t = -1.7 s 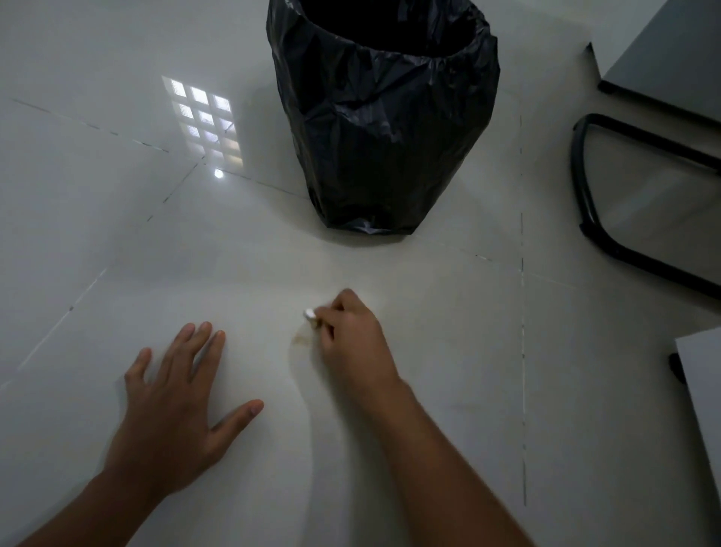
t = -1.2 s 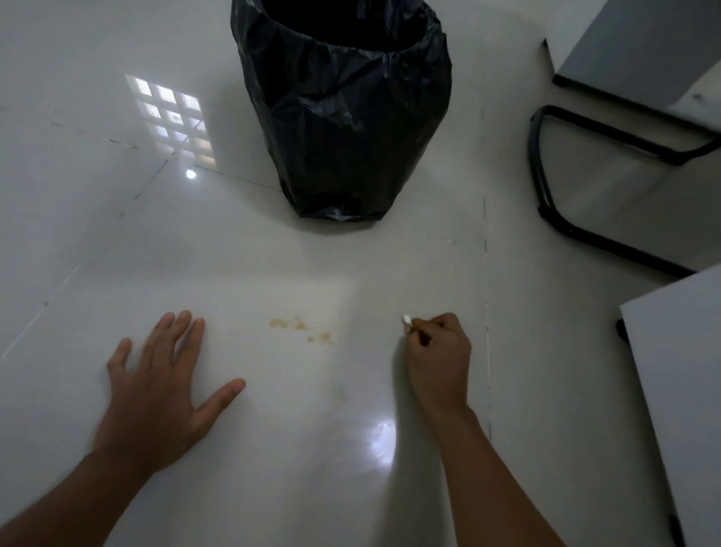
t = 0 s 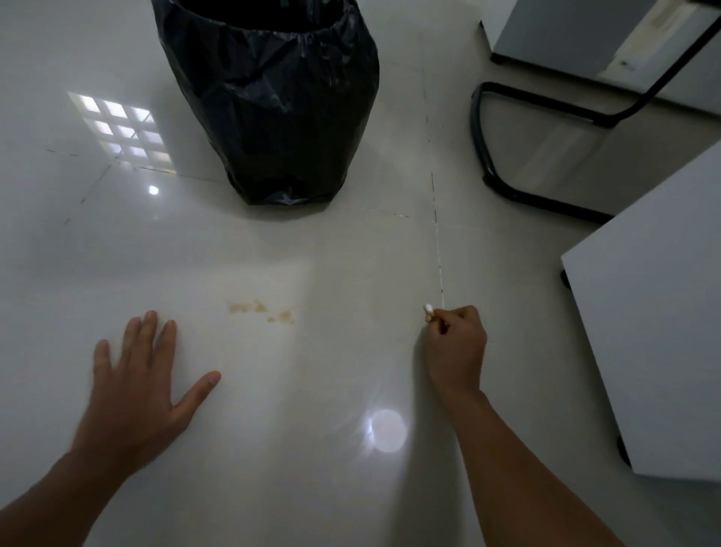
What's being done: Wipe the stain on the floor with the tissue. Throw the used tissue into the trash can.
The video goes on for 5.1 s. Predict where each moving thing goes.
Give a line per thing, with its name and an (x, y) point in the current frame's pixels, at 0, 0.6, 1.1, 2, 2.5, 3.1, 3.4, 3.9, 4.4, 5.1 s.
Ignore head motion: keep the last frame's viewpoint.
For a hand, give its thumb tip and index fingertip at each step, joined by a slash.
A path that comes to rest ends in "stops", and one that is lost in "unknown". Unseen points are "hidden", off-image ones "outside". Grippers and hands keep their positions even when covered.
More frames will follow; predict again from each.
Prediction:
crumpled stained tissue: (430, 312) (468, 286) (329, 308) (255, 327) (206, 337) (229, 349) (236, 355) (256, 339) (244, 320) (255, 329)
left hand: (216, 372)/(169, 336) (275, 398)/(247, 340) (276, 393)/(247, 335) (241, 386)/(173, 332) (242, 390)/(175, 331) (241, 390)/(175, 331) (245, 397)/(178, 330) (225, 374)/(186, 324) (247, 330)/(244, 323) (251, 318)/(253, 315)
right hand: (437, 318)/(432, 319) (481, 294)/(473, 292) (341, 310)/(333, 310) (265, 324)/(256, 317) (217, 336)/(205, 331) (242, 344)/(230, 340) (246, 350)/(234, 345) (263, 331)/(261, 320) (254, 323)/(255, 316) (256, 319)/(257, 317)

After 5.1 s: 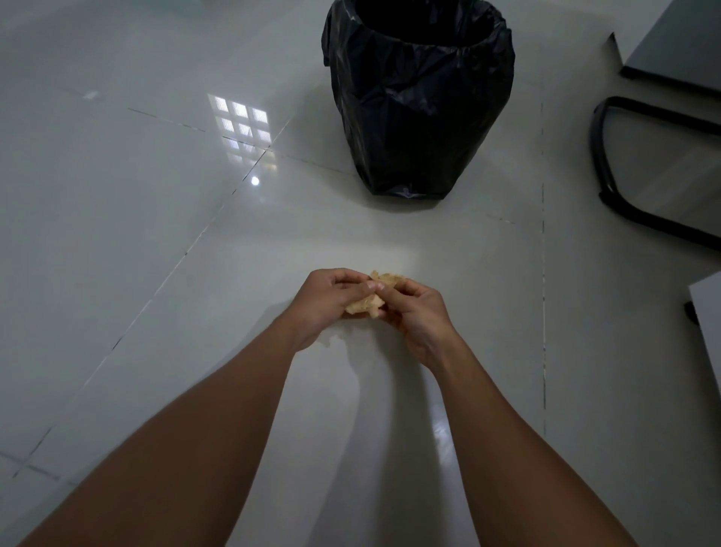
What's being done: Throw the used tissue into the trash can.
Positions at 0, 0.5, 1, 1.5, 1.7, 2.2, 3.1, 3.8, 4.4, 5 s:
crumpled stained tissue: (373, 297) (392, 301) (353, 299) (354, 253) (355, 238) (438, 228) (422, 304) (280, 384) (304, 419) (432, 402)
left hand: (373, 286)/(372, 285) (361, 282)/(362, 288) (324, 341)/(287, 285) (282, 320)/(280, 289) (283, 322)/(275, 290) (294, 319)/(277, 287) (298, 325)/(279, 291) (262, 327)/(263, 295) stops
right hand: (376, 288)/(374, 287) (402, 285)/(403, 282) (340, 347)/(353, 299) (347, 283)/(357, 252) (342, 268)/(353, 240) (417, 243)/(440, 229) (391, 328)/(426, 301) (275, 460)/(282, 386) (285, 501)/(309, 423) (384, 441)/(435, 401)

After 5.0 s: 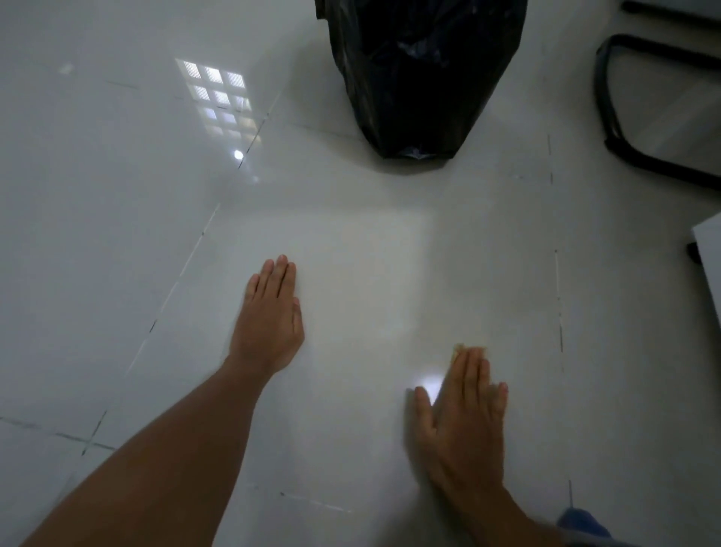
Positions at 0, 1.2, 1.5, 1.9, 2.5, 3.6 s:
crumpled stained tissue: (463, 351) (405, 258) (393, 276) (392, 295) (405, 242) (372, 282)
right hand: (422, 388)/(465, 349) (399, 268)/(399, 238) (401, 277)/(390, 278) (395, 304)/(387, 301) (411, 241)/(409, 241) (376, 282)/(380, 288)

